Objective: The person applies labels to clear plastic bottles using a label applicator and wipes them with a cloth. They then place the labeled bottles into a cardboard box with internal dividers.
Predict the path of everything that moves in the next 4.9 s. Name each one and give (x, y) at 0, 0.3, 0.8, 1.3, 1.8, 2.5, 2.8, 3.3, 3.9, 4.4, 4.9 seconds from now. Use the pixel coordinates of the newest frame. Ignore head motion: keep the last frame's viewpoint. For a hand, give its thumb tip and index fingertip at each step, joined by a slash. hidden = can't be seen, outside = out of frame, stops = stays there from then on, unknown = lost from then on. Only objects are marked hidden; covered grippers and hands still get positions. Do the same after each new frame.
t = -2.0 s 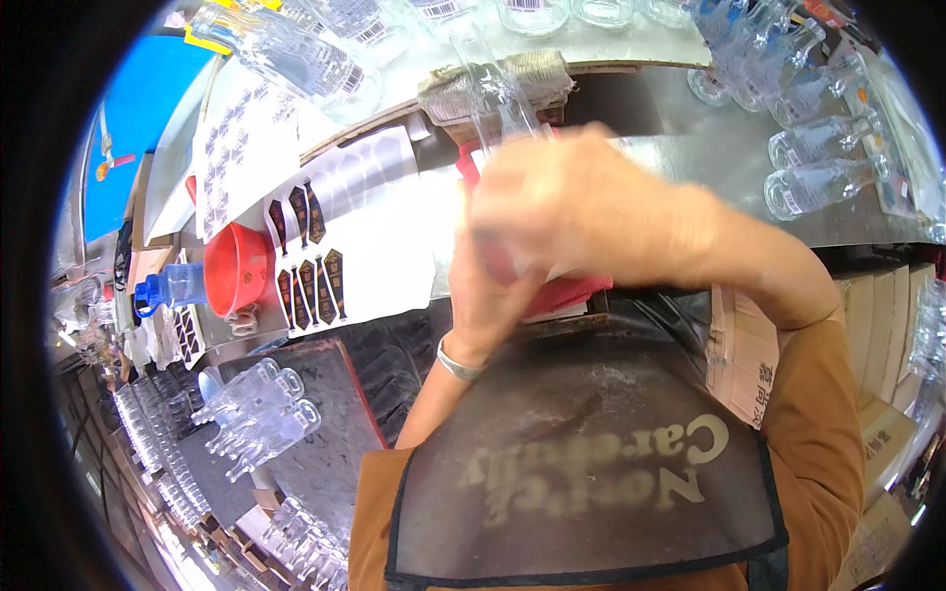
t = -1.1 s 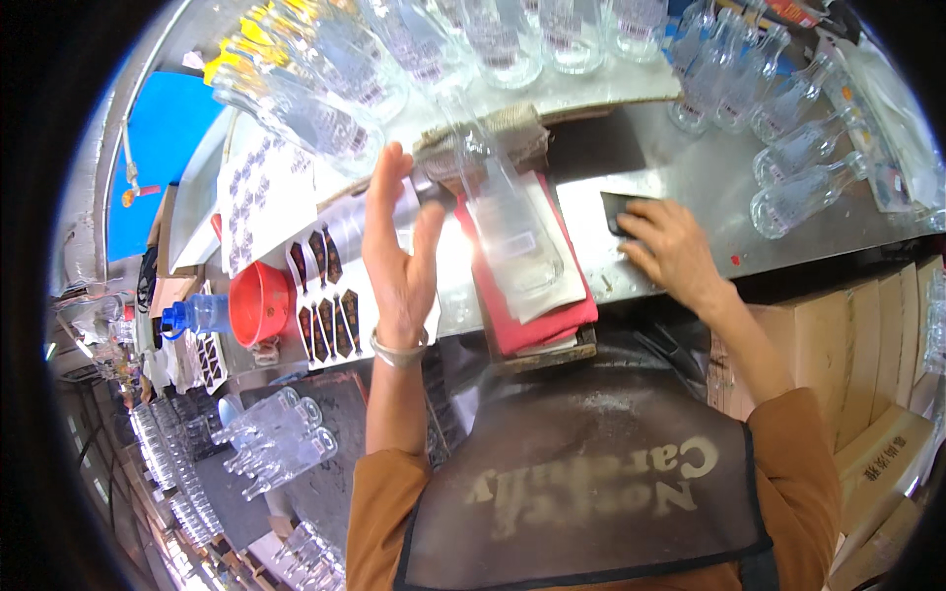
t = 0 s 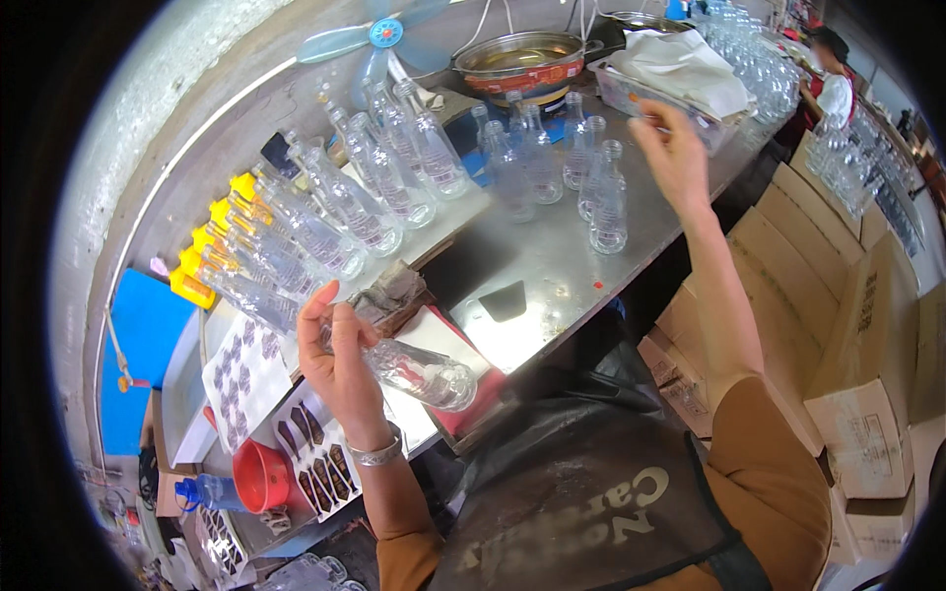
bunch of clear bottles: (418, 372) (435, 390) (437, 306) (502, 217) (501, 234) (501, 257) (423, 430) outside outside outside outside
bunch of clear bottles: (605, 204) (604, 213) (663, 205) (622, 187) (606, 155) (635, 184) (631, 178) (295, 434) outside outside outside
left hand: (341, 306)/(336, 285) (363, 311)/(358, 286) (409, 211)/(413, 192) (509, 145)/(491, 126) (529, 150)/(516, 129) (546, 159)/(533, 153) (469, 239)/(430, 223) outside outside outside unknown
right hand: (633, 124)/(644, 107) (584, 147)/(594, 138) (593, 111)/(610, 92) (591, 152)/(596, 148) (592, 124)/(584, 109) (604, 145)/(601, 136) (593, 126)/(589, 118) (251, 403)/(230, 400) outside outside outside

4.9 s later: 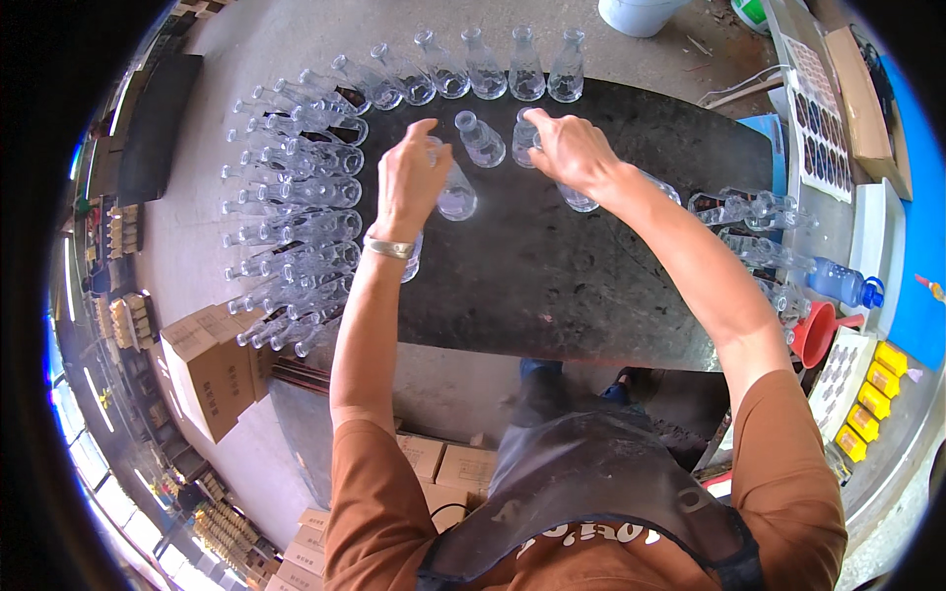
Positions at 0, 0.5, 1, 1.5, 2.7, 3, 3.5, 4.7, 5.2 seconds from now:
bunch of clear bottles: (451, 185) (426, 177) (448, 180) (440, 128) hidden hidden hidden hidden hidden
bunch of clear bottles: (569, 180) (580, 150) (575, 157) (524, 175) hidden hidden hidden hidden hidden
bunch of clear bottles: hidden hidden hidden hidden (813, 499) (811, 501) (807, 502) (636, 341) (548, 225)
bunch of clear bottles: hidden hidden hidden hidden (779, 539) (776, 530) (788, 516) (715, 404) (627, 240)
left hand: (447, 147)/(433, 122) (421, 125)/(406, 117) (439, 139)/(429, 137) (428, 149)/(432, 146) (806, 499)/(819, 497) (810, 501)/(822, 499) (815, 499)/(828, 491) (645, 332)/(644, 310) (567, 193)/(555, 174)
right hand: (534, 147)/(534, 119) (567, 122)/(577, 111) (539, 147)/(551, 148) (440, 162)/(452, 156) (773, 545)/(778, 548) (787, 525)/(790, 527) (802, 514)/(807, 514) (730, 406)/(745, 390) (612, 207)/(618, 185)

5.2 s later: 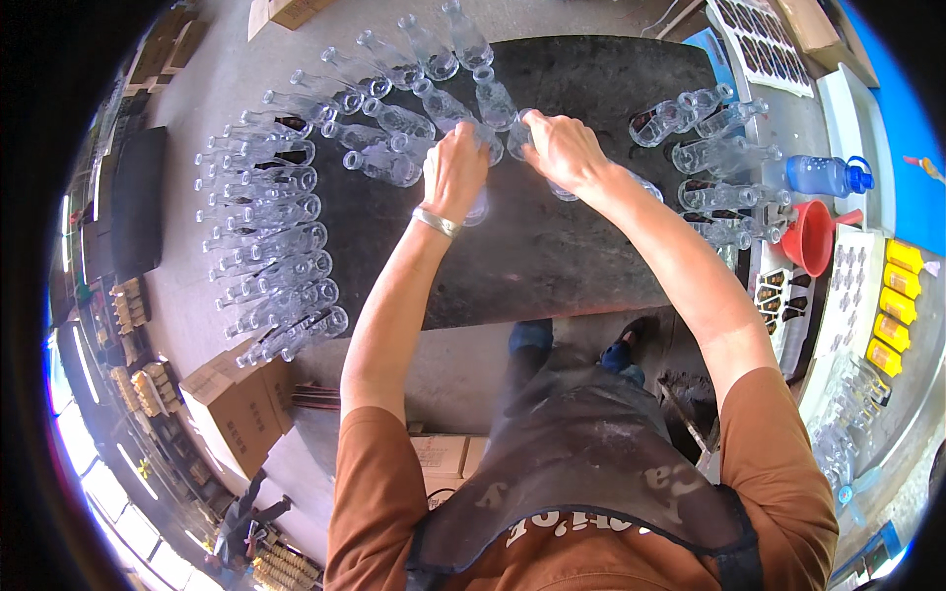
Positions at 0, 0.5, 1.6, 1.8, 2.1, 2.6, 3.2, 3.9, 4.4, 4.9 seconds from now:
bunch of clear bottles: (476, 180) (423, 229) (356, 196) (349, 188) hidden hidden hidden hidden hidden hidden
bunch of clear bottles: (559, 174) (513, 178) (438, 192) (401, 186) hidden hidden hidden hidden hidden hidden
bunch of clear bottles: hidden hidden hidden hidden hidden hidden (833, 461) (822, 464) (828, 441) (825, 438)
bunch of clear bottles: hidden hidden hidden hidden hidden hidden (802, 490) (804, 492) (776, 502) (773, 497)
left hand: (484, 146)/(470, 132) (408, 188)/(394, 179) (339, 176)/(315, 170) (347, 179)/(328, 172) (326, 191)/(319, 185) (754, 282)/(760, 257) (839, 463)/(855, 456) (826, 470)/(837, 470) (837, 452)/(846, 448) (835, 450)/(845, 444)
right hand: (530, 145)/(531, 123) (488, 174)/(491, 162) (383, 207)/(385, 179) (393, 198)/(394, 179) (401, 197)/(405, 172) (718, 374)/(725, 367) (809, 496)/(811, 497) (814, 495)/(818, 498) (815, 482)/(817, 482) (815, 478)/(814, 477)

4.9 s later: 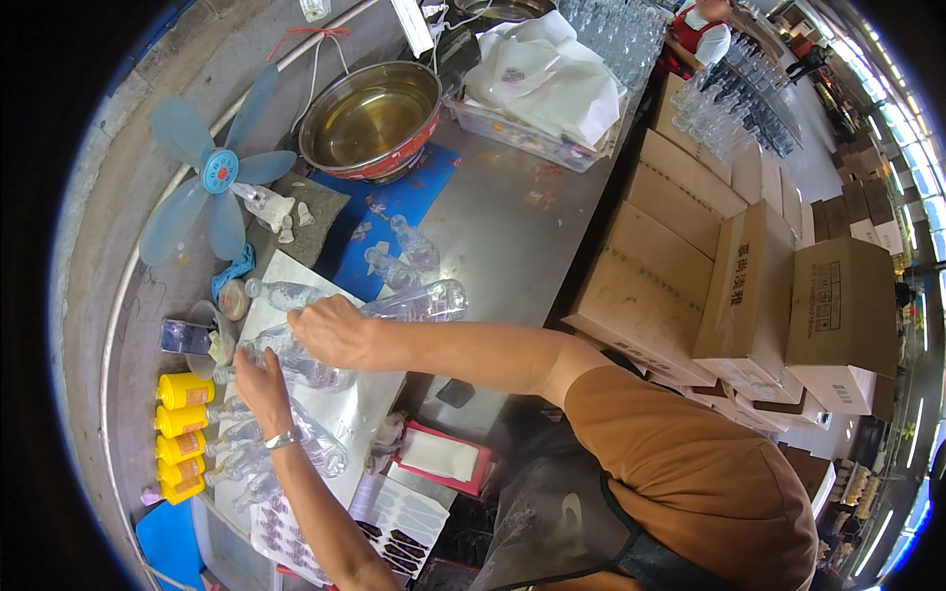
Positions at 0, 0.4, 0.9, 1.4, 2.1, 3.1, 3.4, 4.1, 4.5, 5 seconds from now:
bunch of clear bottles: (303, 414) (319, 440) (399, 574) outside outside outside outside hidden hidden hidden
bunch of clear bottles: (406, 307) (408, 314) (397, 436) outside outside outside outside hidden hidden hidden
left hand: (265, 348)/(244, 347) (269, 404)/(246, 403) outside outside outside outside outside outside outside (250, 513)/(227, 520)
right hand: (308, 334)/(308, 323) (322, 333)/(318, 323) (363, 439)/(343, 418) outside outside outside outside outside outside (273, 323)/(260, 294)

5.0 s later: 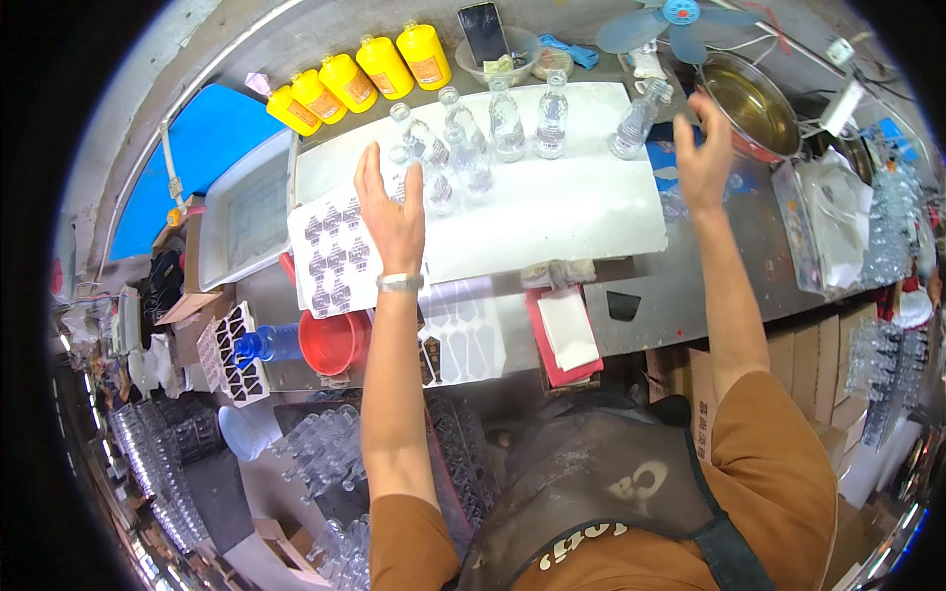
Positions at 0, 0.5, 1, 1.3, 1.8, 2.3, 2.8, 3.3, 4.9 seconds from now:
bunch of clear bottles: (436, 174) (455, 140) (472, 149) (470, 193) (438, 485) outside outside outside hidden
bunch of clear bottles: (636, 126) (634, 139) (552, 130) (543, 140) (452, 391) (438, 560) (429, 561) (427, 566) hidden
left hand: (415, 168)/(376, 145) (462, 124)/(445, 114) (463, 115)/(448, 101) (468, 142)/(450, 140) (432, 494)/(416, 488) outside outside outside outside
right hand: (677, 119)/(693, 101) (585, 74)/(588, 63) (527, 94)/(512, 77) (532, 108)/(523, 88) (434, 374)/(423, 367) (433, 567)/(426, 568) (436, 587)/(430, 586) (434, 590)/(428, 590) (428, 569)/(422, 567)

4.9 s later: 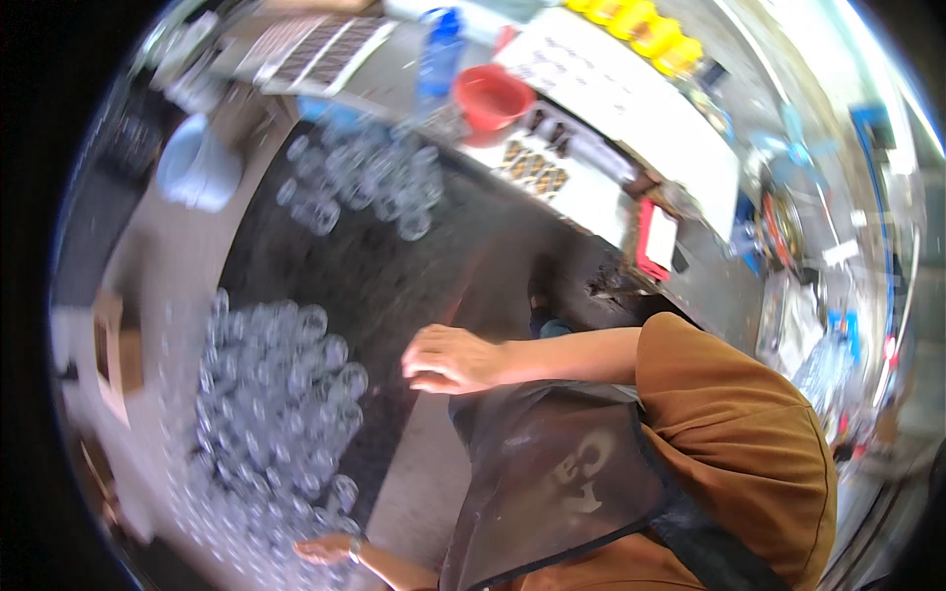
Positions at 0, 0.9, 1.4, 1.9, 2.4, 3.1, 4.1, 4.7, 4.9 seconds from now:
clear bottle: hidden (687, 94) (689, 88) (548, 219) (370, 361) (347, 359) hidden hidden hidden
pair of clear bottles: hidden (734, 239) (751, 260) (652, 178) (345, 310) (324, 322) hidden hidden hidden
black chair with red strap: hidden hidden hidden hidden hidden hidden (643, 398) (616, 423) (616, 423)
left hand: (298, 542)/(289, 544) (687, 73)/(672, 44) (682, 76)/(673, 65) (556, 218)/(541, 206) (378, 353)/(358, 351) (355, 358)/(328, 359) (680, 240)/(685, 220) (662, 282)/(674, 275) (650, 284)/(658, 275)
right hand: (418, 388)/(418, 376) (760, 234)/(758, 236) (756, 227)/(756, 225) (671, 170)/(665, 157) (337, 313)/(330, 303) (316, 327)/(307, 303) (659, 363)/(658, 367) (536, 425)/(523, 425) (541, 424)/(527, 421)

